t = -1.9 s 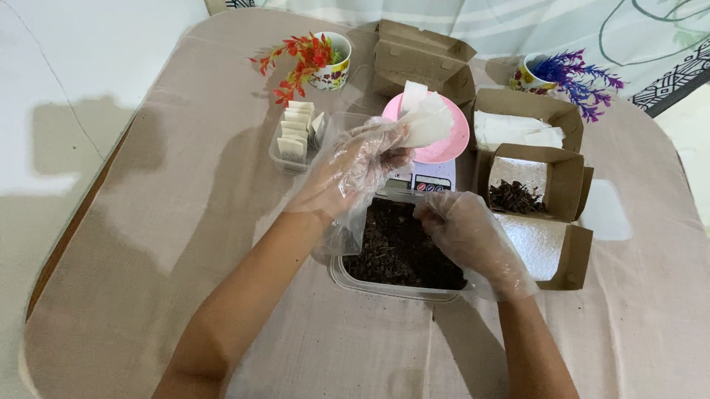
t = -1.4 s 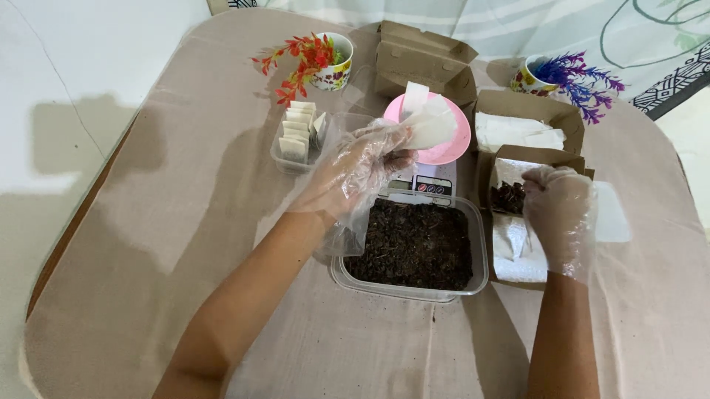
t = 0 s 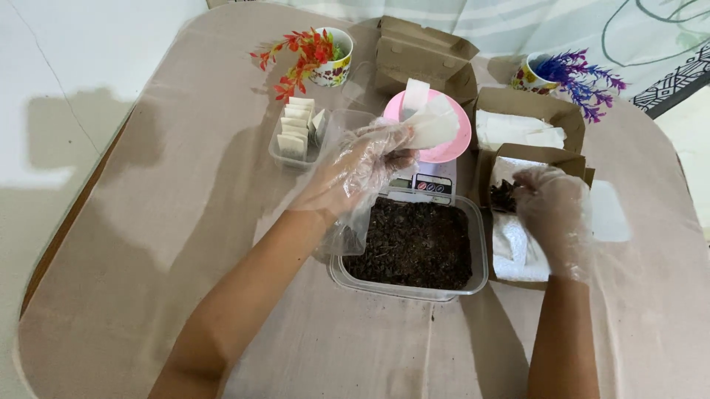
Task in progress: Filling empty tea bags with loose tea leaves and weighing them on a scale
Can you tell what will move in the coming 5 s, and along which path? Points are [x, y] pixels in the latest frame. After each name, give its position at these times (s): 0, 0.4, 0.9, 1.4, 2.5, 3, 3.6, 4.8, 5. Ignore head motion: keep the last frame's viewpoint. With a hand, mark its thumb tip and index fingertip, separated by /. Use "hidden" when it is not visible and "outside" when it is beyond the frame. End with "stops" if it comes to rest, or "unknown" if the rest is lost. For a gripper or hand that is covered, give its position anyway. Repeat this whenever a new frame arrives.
white paper tea bag: [429, 124] [430, 127] [428, 127] [432, 129] [431, 129] [433, 128] [434, 136] [425, 199] [427, 203]
left hand: [407, 131]/[412, 132] [412, 132]/[414, 133] [412, 133]/[413, 132] [416, 135]/[415, 134] [412, 134]/[414, 135] [407, 131]/[412, 133] [411, 140]/[419, 136] [410, 185]/[409, 199] [412, 191]/[403, 207]
right hand: [516, 189]/[512, 177] [386, 257]/[384, 238] [426, 226]/[427, 211] [441, 242]/[433, 240] [403, 249]/[413, 227] [408, 239]/[413, 224] [428, 240]/[418, 229] [456, 212]/[454, 198] [456, 214]/[451, 202]

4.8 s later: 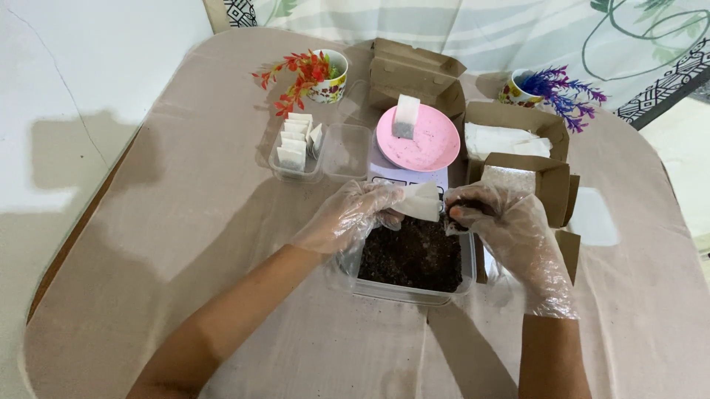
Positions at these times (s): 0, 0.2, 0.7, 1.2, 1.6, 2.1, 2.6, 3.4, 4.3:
white paper tea bag: [417, 202] [419, 205] [420, 208] [422, 210] [413, 196] [406, 190] [408, 188] [420, 208] [413, 197]
left hand: [402, 189]/[402, 202] [405, 194]/[397, 209] [410, 196]/[405, 209] [407, 199]/[407, 211] [393, 193]/[405, 195] [385, 186]/[396, 191] [392, 183]/[403, 186] [412, 194]/[400, 209] [397, 195]/[409, 204]
right hand: [446, 213]/[444, 201] [446, 215]/[441, 203] [463, 220]/[441, 206] [461, 218]/[448, 209] [443, 236]/[431, 226] [404, 255]/[408, 234] [426, 243]/[421, 234] [450, 220]/[442, 211] [467, 235]/[439, 226]

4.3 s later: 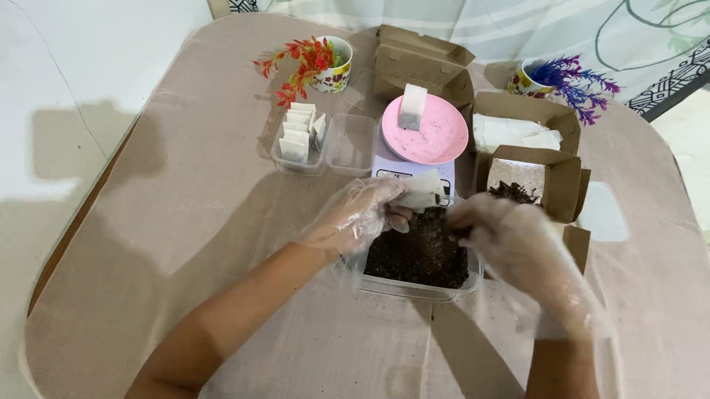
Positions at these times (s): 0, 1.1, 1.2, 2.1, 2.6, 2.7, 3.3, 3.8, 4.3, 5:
white paper tea bag: [418, 191] [424, 202] [426, 205] [422, 194] [443, 199] [443, 198] [442, 190] [425, 202] [419, 205] [412, 200]
left hand: [401, 189]/[414, 198] [403, 192]/[399, 207] [406, 196]/[409, 205] [411, 195]/[411, 195] [419, 219]/[420, 204] [424, 234]/[426, 219] [427, 226]/[424, 216] [424, 206]/[420, 188] [413, 193]/[411, 185] [412, 187]/[402, 198]
right hand: [474, 231]/[445, 221] [457, 212]/[454, 203] [454, 212]/[451, 202] [444, 239]/[442, 216] [452, 212]/[454, 210] [450, 210]/[455, 212] [427, 207]/[434, 201] [416, 223]/[418, 214] [413, 238]/[416, 225] [427, 235]/[427, 231]

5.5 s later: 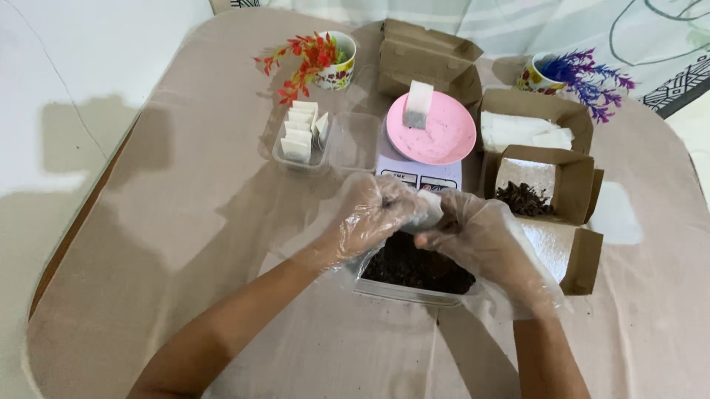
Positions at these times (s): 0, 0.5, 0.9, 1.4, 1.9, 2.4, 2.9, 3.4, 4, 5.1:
white paper tea bag: [424, 211] [427, 206] [438, 197] [445, 190] [450, 197] [443, 194] [436, 180] [424, 186] [424, 172] [431, 179]
left hand: [423, 197]/[411, 209] [423, 200]/[403, 210] [425, 203]/[420, 201] [425, 212]/[419, 207] [425, 218]/[433, 207] [427, 201]/[424, 197] [417, 182]/[413, 177] [434, 205]/[433, 187] [446, 196]/[437, 167] [420, 187]/[408, 175]
right hand: [412, 240]/[418, 220] [412, 234]/[425, 226] [429, 208]/[434, 190] [447, 187]/[441, 201] [439, 196]/[443, 199] [439, 182]/[440, 191] [436, 190]/[437, 186] [424, 191]/[433, 177] [435, 185]/[435, 182] [435, 178]/[444, 178]

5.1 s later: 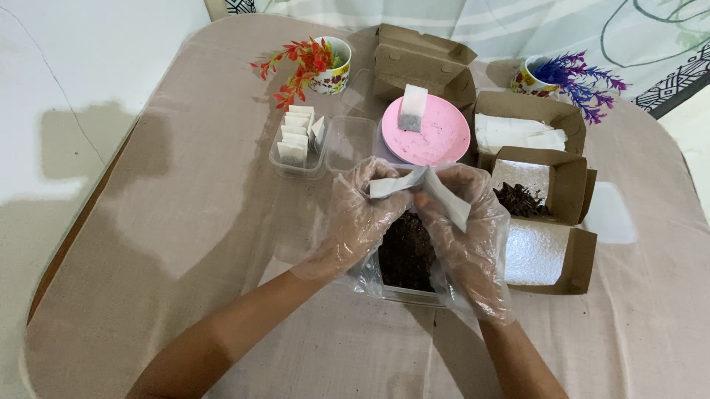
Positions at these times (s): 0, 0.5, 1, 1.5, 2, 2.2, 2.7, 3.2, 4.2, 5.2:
white paper tea bag: [425, 183] [429, 189] [428, 180] [419, 180] [435, 190] [443, 196] [439, 235] [446, 123] [442, 118] [442, 118]
white paper tea bag: [413, 109] [413, 109] [413, 109] [413, 109] [413, 109] [413, 109] [413, 109] [413, 109] [410, 94] [442, 167]
left hand: [414, 190]/[402, 179] [412, 198]/[399, 187] [431, 197]/[423, 179] [414, 186]/[406, 179] [435, 202]/[428, 198] [415, 196]/[412, 200] [412, 209]/[411, 207] [408, 205]/[405, 206] [407, 199]/[407, 194] [440, 165]/[431, 167]
right hand: [428, 182]/[437, 182] [430, 186]/[438, 187] [420, 192]/[423, 191] [411, 196]/[420, 192] [436, 194]/[440, 187] [425, 207]/[432, 200] [447, 221]/[450, 211] [454, 123]/[455, 126] [420, 96]/[421, 90] [445, 166]/[465, 161]

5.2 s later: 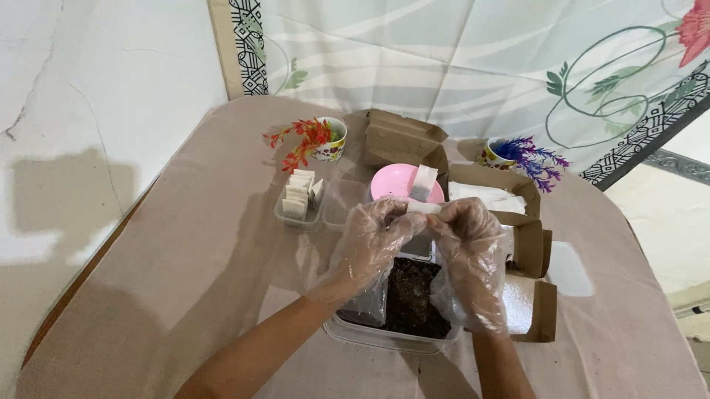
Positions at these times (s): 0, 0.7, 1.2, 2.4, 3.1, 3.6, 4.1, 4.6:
white paper tea bag: [420, 223] [425, 231] [433, 235] [436, 239] [430, 236] [427, 239] [430, 248] [425, 243]
left hand: [420, 222]/[413, 224] [443, 213]/[434, 224] [442, 226]/[437, 221] [437, 233]/[427, 218] [441, 246]/[440, 228] [417, 238]/[422, 231] [415, 226]/[396, 234] [424, 265]/[413, 260]
right hand: [424, 223]/[439, 220] [423, 226]/[430, 210] [431, 225]/[436, 225] [434, 232]/[438, 222] [428, 236]/[433, 230] [435, 233]/[429, 236] [441, 238]/[436, 252] [442, 239]/[441, 237]

